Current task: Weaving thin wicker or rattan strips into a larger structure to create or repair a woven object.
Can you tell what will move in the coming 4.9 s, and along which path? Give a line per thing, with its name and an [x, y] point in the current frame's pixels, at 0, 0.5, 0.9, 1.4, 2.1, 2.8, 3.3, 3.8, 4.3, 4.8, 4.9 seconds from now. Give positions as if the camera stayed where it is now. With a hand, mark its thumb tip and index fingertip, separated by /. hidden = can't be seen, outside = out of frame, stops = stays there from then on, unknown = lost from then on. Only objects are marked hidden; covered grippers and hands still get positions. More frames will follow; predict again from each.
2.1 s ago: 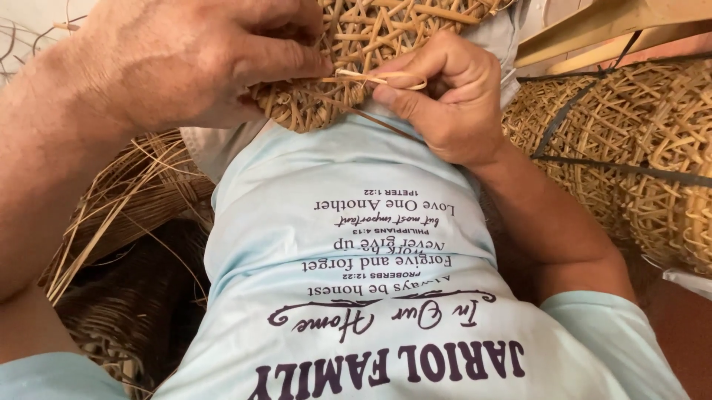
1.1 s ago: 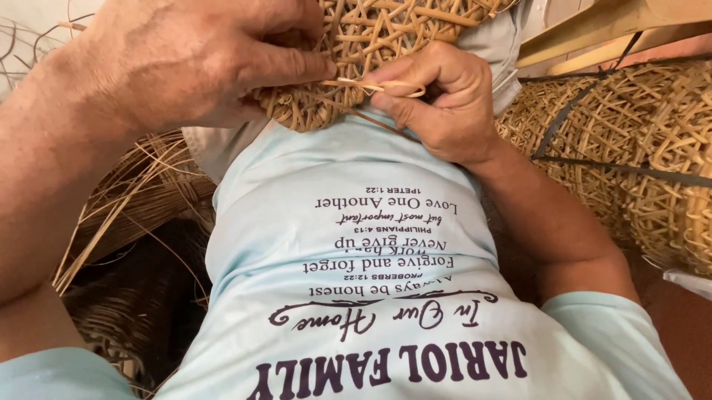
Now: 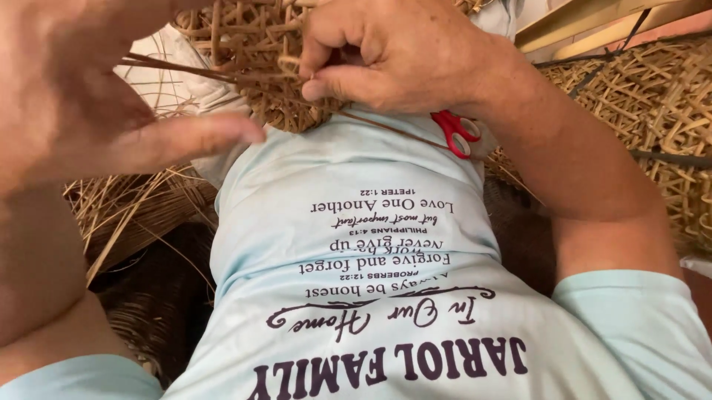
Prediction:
woven rattan panel: [273, 39] [323, 32] [335, 31] [344, 37] [349, 42] [333, 31] [333, 30] [334, 31] [335, 31] [336, 33] [343, 35]
thin rattan weaving strip: [228, 77] [239, 93] [306, 86] [305, 85] [79, 107] [93, 111] [93, 123] [305, 110] [303, 108] [303, 83] [307, 83]
left hand: [256, 133]/outside [287, 93]/[264, 101] [282, 87]/[294, 80] [296, 73]/[287, 65] [307, 74]/[294, 79] [304, 92]/[292, 106] [312, 87]/[296, 93] [289, 96]/[285, 86] [284, 84]/[285, 84] [299, 89]/[293, 76] [299, 88]/[291, 77]
right hand: [321, 90]/[320, 83] [370, 101]/[358, 78] [401, 134]/[388, 99] [392, 140]/[382, 108] [389, 134]/[381, 103] [389, 130]/[384, 100] [386, 126]/[383, 91] [383, 129]/[380, 94] [379, 130]/[377, 93] [377, 125]/[376, 88] [377, 125]/[376, 87]

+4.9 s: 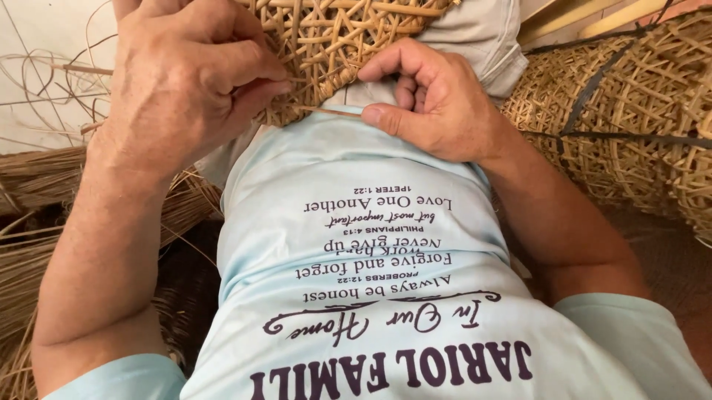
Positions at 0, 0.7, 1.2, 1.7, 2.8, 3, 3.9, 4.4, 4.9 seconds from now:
woven rattan panel: [328, 28] [337, 26] [336, 14] [344, 2] [348, 3] [345, 2] outside [314, 22] [284, 28]
thin rattan weaving strip: [295, 81] [299, 81] [298, 81] [299, 82] [293, 81] [300, 101] [419, 91] [414, 107] [278, 95]
left hand: [287, 87]/[277, 76] [286, 83]/[285, 78] [280, 84]/[281, 77] [282, 82]/[282, 75] [278, 96]/[287, 76] [283, 86]/[280, 83] [290, 87]/[281, 86] [280, 83]/[203, 43] [243, 96]/[204, 101]
right hand: [372, 120]/[368, 81] [368, 105]/[357, 76] [332, 86]/[334, 82] [323, 82]/[340, 83] [343, 95]/[372, 91] [362, 94]/[386, 92] [525, 113]/[547, 119] [502, 163]/[441, 81] [349, 106]/[315, 47]

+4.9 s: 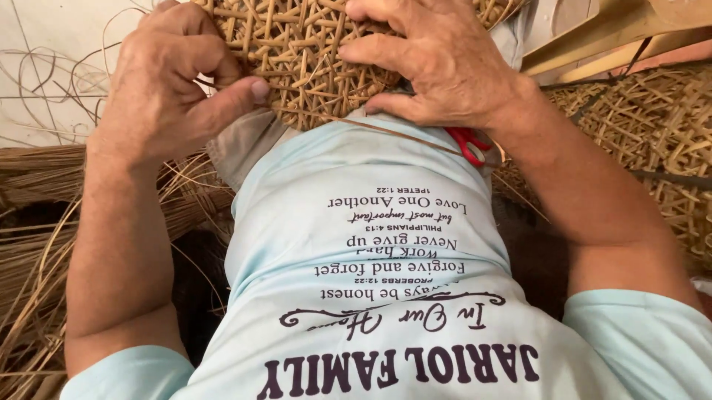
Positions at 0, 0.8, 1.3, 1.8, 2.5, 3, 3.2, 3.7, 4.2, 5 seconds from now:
woven rattan panel: [317, 33] [321, 21] [331, 17] [347, 13] [355, 7] [340, 11] [340, 11] [340, 11] [340, 11] outside
thin rattan weaving strip: [306, 94] [236, 80] [261, 87] [447, 109] [462, 107] [454, 103] [452, 99] [448, 101] stops
thin pale rattan strip: [389, 132] [389, 132] [389, 132] [389, 132] [395, 136] [360, 162] [352, 160] [365, 133] [319, 130] [319, 130]
left hand: [273, 93]/[235, 94] [172, 77]/[165, 77] [201, 77]/[182, 69] [92, 172]/[112, 185] [344, 126]/[338, 102] [271, 156]/[262, 152] [239, 140]/[234, 132] [287, 121]/[291, 116] [252, 118]/[242, 98] [245, 67]/[236, 60]
right hand: [371, 110]/[347, 52] [387, 118]/[354, 58] [393, 105]/[364, 55] [484, 38]/[471, 23] [430, 112]/[424, 100] [436, 119]/[428, 107] [437, 112]/[431, 101] [441, 113]/[437, 107] [441, 65]/[441, 44] [339, 40]/[318, 7]

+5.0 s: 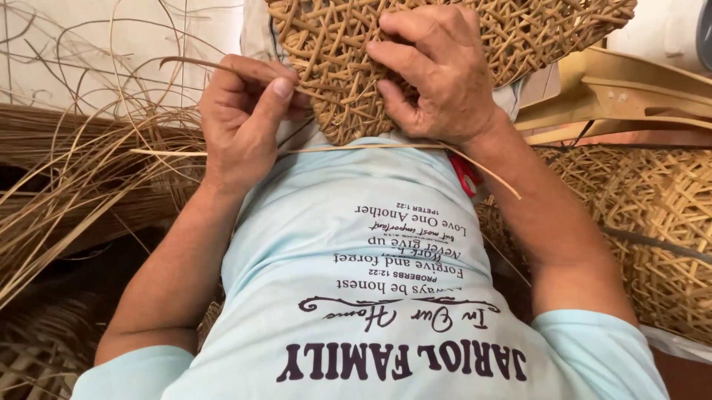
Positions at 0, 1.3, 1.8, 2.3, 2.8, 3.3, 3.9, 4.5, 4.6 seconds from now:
woven rattan panel: [412, 22] outside outside outside [617, 26] outside [494, 18] [490, 36] [493, 48]
thin rattan weaving strip: [473, 163] [473, 163] [473, 163] [444, 148] [301, 255] [356, 214] [373, 163] [381, 94] [379, 84]
left hand: [286, 85]/[278, 77] [289, 86]/[278, 84] [288, 87]/[283, 85] [296, 37]/[271, 11] [465, 225]/[438, 212] [438, 183]/[441, 164] [398, 140]/[402, 128] [396, 107]/[393, 102] [400, 111]/[390, 103]
right hand: [377, 78]/[369, 47] [403, 58]/[400, 33] unknown

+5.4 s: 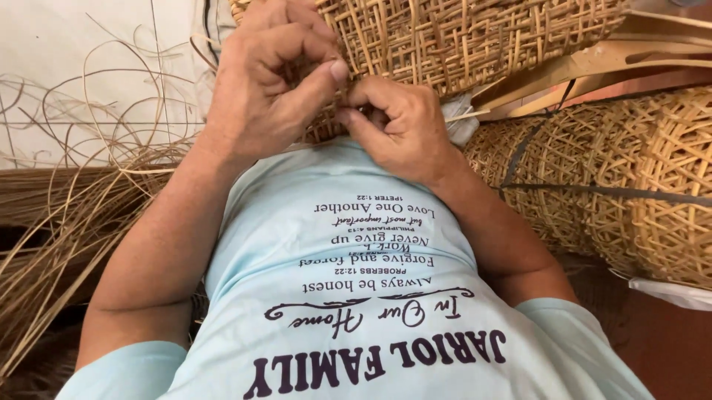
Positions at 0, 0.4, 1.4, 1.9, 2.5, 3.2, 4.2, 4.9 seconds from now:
woven rattan panel: [428, 28] [423, 33] [424, 38] [443, 41] [431, 41] [426, 43] [421, 46] [430, 47]
thin rattan weaving strip: [343, 89] [347, 93] [352, 77] [338, 60] [370, 130] [368, 116] [375, 102] [361, 86]
left hand: [339, 67]/[333, 76] [325, 95]/[320, 78] [344, 127]/[324, 92] [345, 123]/[328, 74] [350, 128]/[319, 104] [349, 123]/[316, 108] [356, 120]/[319, 101] [352, 123]/[337, 96]
right hand: [347, 117]/[352, 120] [354, 111]/[353, 109] [348, 81]/[363, 56] [356, 76]/[331, 73] [369, 109]/[361, 109] [363, 133]/[364, 86] [363, 119]/[377, 93] [361, 94]/[346, 94]

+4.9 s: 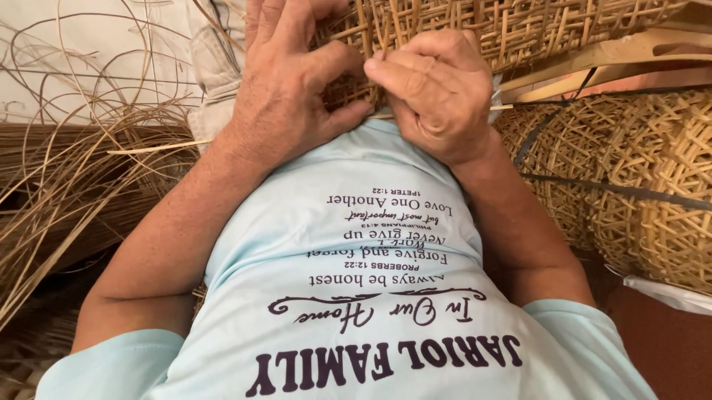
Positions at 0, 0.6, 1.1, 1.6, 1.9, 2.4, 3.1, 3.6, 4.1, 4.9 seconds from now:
thin rattan weaving strip: [378, 58] [384, 98] [374, 91] [374, 91] [378, 96] [376, 94] [359, 90] [366, 104] stops
left hand: [369, 100]/[355, 67] [372, 108]/[349, 67] [377, 107]/[359, 80] [375, 98]/[358, 61] [377, 102]/[365, 54] [377, 101]/[362, 57] [370, 101]/[354, 62] [364, 100]/[344, 62] stops
right hand: [382, 67]/[366, 66] [382, 103]/[383, 104] [379, 111]/[377, 110] [373, 117]/[375, 112] [375, 124]/[374, 117] [375, 122]/[371, 113] [375, 106]/[363, 98] [382, 129]/[364, 103] [374, 124]/[373, 113] [376, 121]/[374, 123]

